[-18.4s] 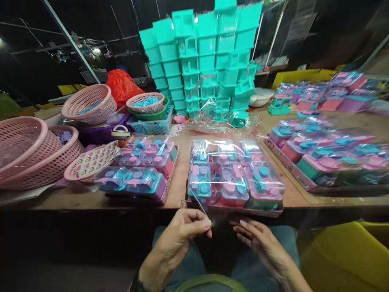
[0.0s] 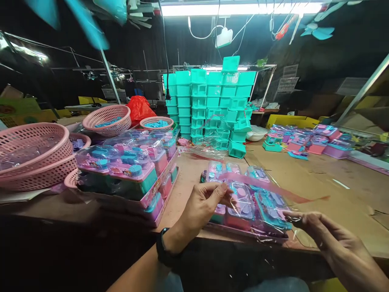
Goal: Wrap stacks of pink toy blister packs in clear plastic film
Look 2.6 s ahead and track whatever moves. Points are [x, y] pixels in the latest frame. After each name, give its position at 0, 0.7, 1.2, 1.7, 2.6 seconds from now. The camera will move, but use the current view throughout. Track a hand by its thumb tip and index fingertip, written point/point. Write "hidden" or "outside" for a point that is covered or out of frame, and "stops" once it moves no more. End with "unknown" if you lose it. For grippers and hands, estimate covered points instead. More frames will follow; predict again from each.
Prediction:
clear plastic bag with red strip: [258, 219] [237, 207] [225, 227] [234, 237] [221, 234]
left hand: [232, 181]/[235, 196] [194, 170]/[195, 174] [194, 179]/[194, 183] [233, 204]/[238, 206] [227, 202]/[233, 201]
right hand: [303, 212]/[288, 216] [284, 251]/[276, 231] unknown

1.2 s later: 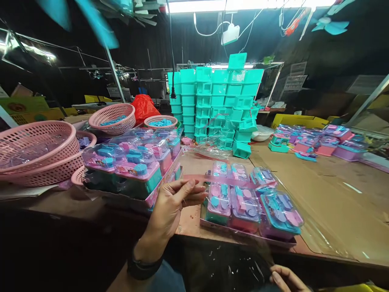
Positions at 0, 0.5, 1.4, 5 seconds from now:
clear plastic bag with red strip: [234, 231] [243, 241] [230, 238] outside
left hand: [202, 180]/[200, 184] [243, 208]/[246, 209] [237, 206]/[242, 204] [250, 213]/[244, 224]

